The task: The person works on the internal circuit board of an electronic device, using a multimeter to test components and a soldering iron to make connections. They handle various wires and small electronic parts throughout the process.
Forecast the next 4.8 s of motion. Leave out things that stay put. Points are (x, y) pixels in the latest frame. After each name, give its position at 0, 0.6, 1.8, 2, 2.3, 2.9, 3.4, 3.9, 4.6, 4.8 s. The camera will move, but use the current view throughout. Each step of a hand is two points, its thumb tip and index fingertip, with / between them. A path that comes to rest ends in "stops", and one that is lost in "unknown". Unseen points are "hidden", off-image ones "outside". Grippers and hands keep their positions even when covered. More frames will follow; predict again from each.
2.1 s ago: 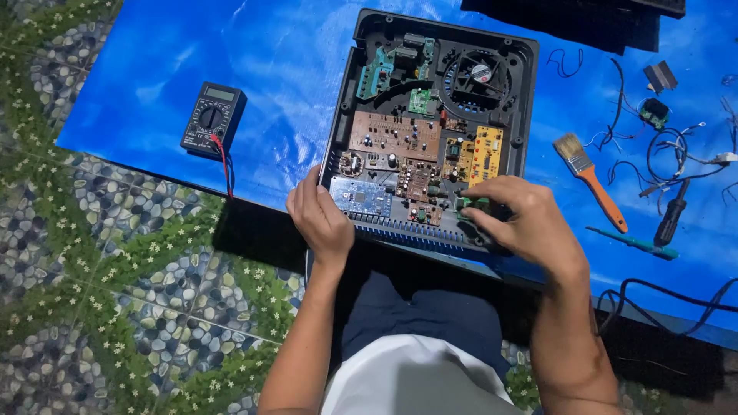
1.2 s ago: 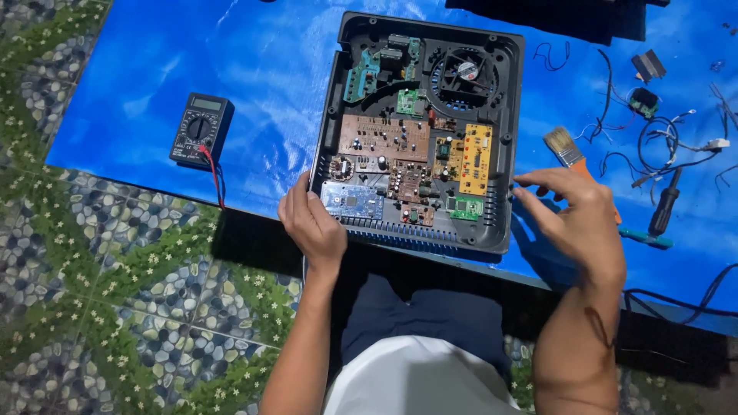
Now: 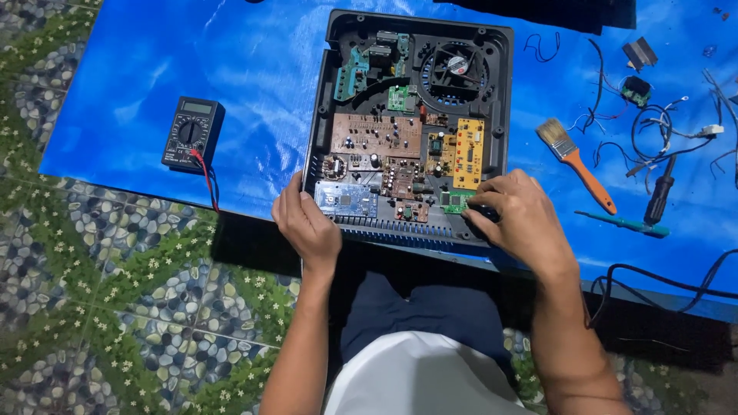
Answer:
small flat green circuit board: (458, 203) (458, 204) (449, 204) (447, 204) (447, 204) (458, 205) (458, 203) (456, 200) (461, 195) (475, 190)
small brown circuit board: (412, 211) (412, 211) (434, 226) (434, 228) (435, 226) (445, 219) stops
right hand: (470, 213)/(473, 204) (468, 214)/(470, 203) (443, 232)/(438, 220) (447, 235)/(441, 223) (446, 231)/(444, 217) (470, 212)/(467, 200) (468, 211)/(471, 205) (464, 209)/(468, 200) (466, 202)/(464, 194) (482, 186)/(482, 173)

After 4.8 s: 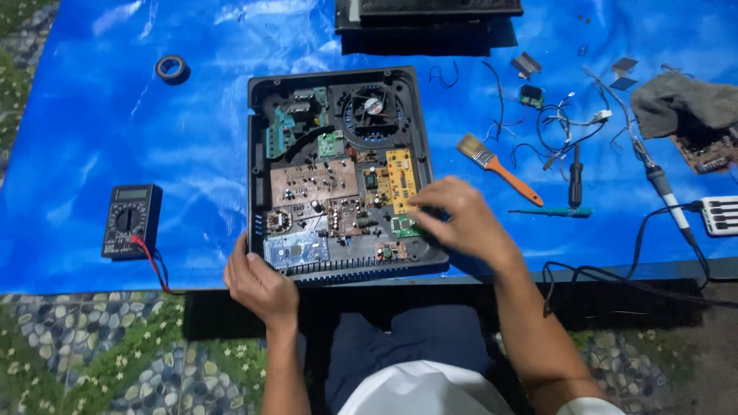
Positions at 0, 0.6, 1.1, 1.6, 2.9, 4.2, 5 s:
small green board with black block: (532, 97) (532, 91) (524, 93) (527, 76) (443, 102) (337, 234) (339, 246)
left hand: (248, 254)/(249, 232) (251, 252)/(244, 231) (243, 256)/(236, 237) (230, 246)/(233, 229) (233, 246)/(234, 223) (229, 249)/(233, 221) (226, 251)/(230, 222)
right hand: (413, 214)/(410, 203) (534, 107)/(540, 81) (525, 104)/(536, 85) (525, 90)/(535, 68) (449, 108)/(448, 87) (348, 230)/(331, 215) (347, 243)/(354, 238)

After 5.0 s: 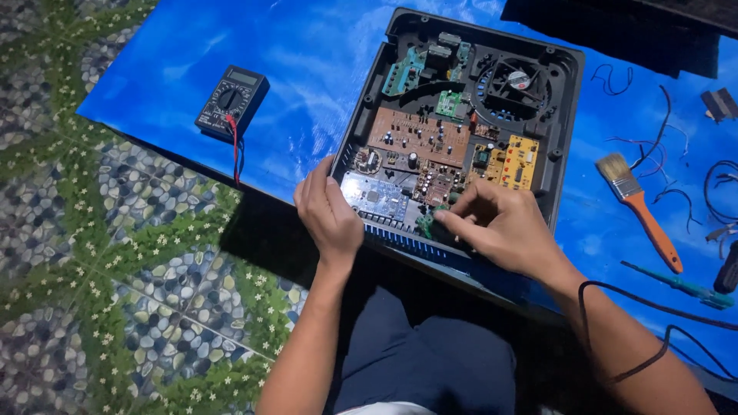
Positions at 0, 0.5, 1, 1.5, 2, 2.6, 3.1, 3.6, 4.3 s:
small green board with black block: (431, 222) (428, 222) (425, 223) (416, 223) (416, 224) (428, 221) stops
right hand: (443, 223)/(452, 221) (444, 234)/(444, 218) (442, 233)/(440, 219) (434, 237)/(427, 221) (433, 238)/(427, 223) (473, 231)/(465, 216) (473, 246)/(467, 239) (482, 233)/(472, 226) (494, 249)/(484, 233)

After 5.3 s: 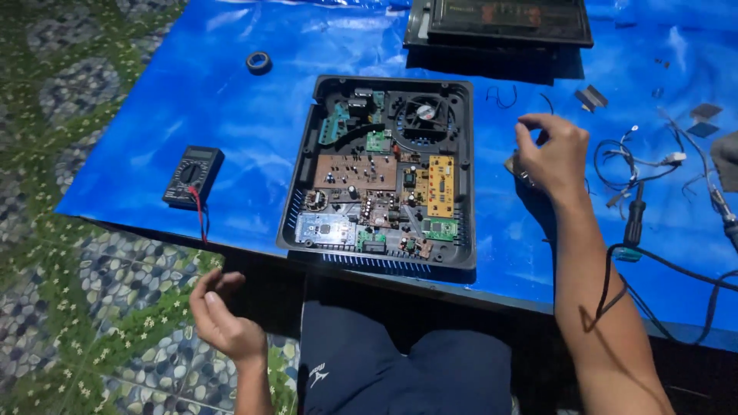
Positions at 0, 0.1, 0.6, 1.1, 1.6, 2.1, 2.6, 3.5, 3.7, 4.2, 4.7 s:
short thin black wire: (500, 99) (500, 99) (500, 99) (499, 106) (482, 60) (404, 127) (413, 164) (403, 203) (401, 212) (423, 221) (381, 237)
left hand: (213, 297)/(217, 269) (216, 300)/(227, 285) (289, 342)/(282, 354) (238, 275)/(249, 278) (359, 125)/(353, 100) (383, 113)/(404, 148) (404, 163)/(413, 204) (337, 235)/(343, 268) (399, 218)/(411, 240) (398, 253)/(396, 285) (384, 247)/(392, 266)
right hand: (523, 128)/(524, 117) (515, 134)/(519, 122) (504, 119)/(514, 101) (491, 104)/(500, 100) (492, 73)/(483, 75) (427, 122)/(414, 119) (425, 163)/(416, 167) (520, 129)/(517, 117) (418, 218)/(409, 209) (453, 202)/(447, 199) (401, 239)/(382, 232)

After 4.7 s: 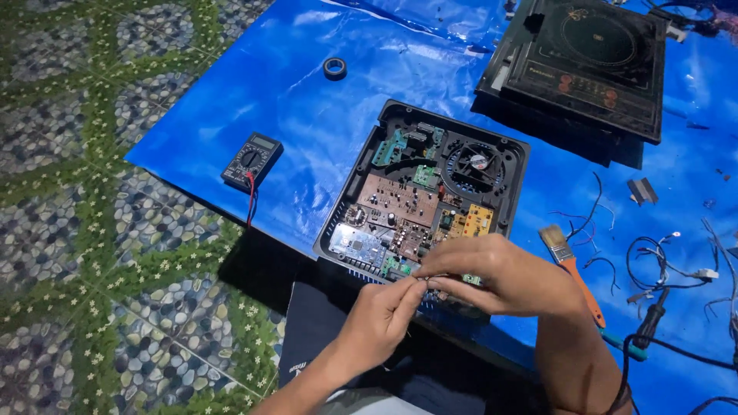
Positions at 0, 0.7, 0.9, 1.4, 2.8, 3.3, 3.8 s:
short thin black wire: (420, 278) (448, 304) (453, 304) (453, 293) (497, 168) (461, 203) (423, 266)
left hand: (420, 287)/(422, 305) (430, 317)/(408, 328) (430, 320)/(408, 328) (422, 311)/(403, 320) (377, 275)/(375, 283) (416, 252)/(413, 240) (425, 281)/(428, 295)
right hand: (440, 288)/(424, 275) (471, 304)/(473, 300) (489, 300)/(481, 293) (490, 287)/(486, 281) (509, 163)/(512, 154) (471, 192)/(465, 189) (426, 260)/(427, 258)

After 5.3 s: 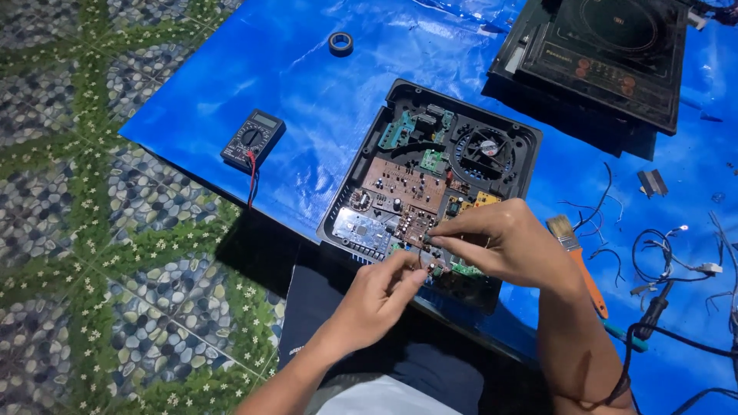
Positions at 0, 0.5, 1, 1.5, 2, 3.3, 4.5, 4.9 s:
short thin black wire: (422, 252) (407, 256) (455, 140) (458, 117) (456, 116) (468, 113) (471, 102) (468, 101)
left hand: (420, 275)/(424, 274) (406, 264)/(410, 265) (328, 178)/(331, 179) (411, 126)/(406, 96) (436, 138)/(422, 101) (433, 136)/(426, 103) stops
right hand: (443, 245)/(434, 235) (420, 267)/(413, 254) (461, 131)/(457, 125) (464, 112)/(463, 106) (463, 110)/(461, 105) (477, 112)/(476, 107) (477, 102)/(476, 96) (473, 101)/(474, 96)

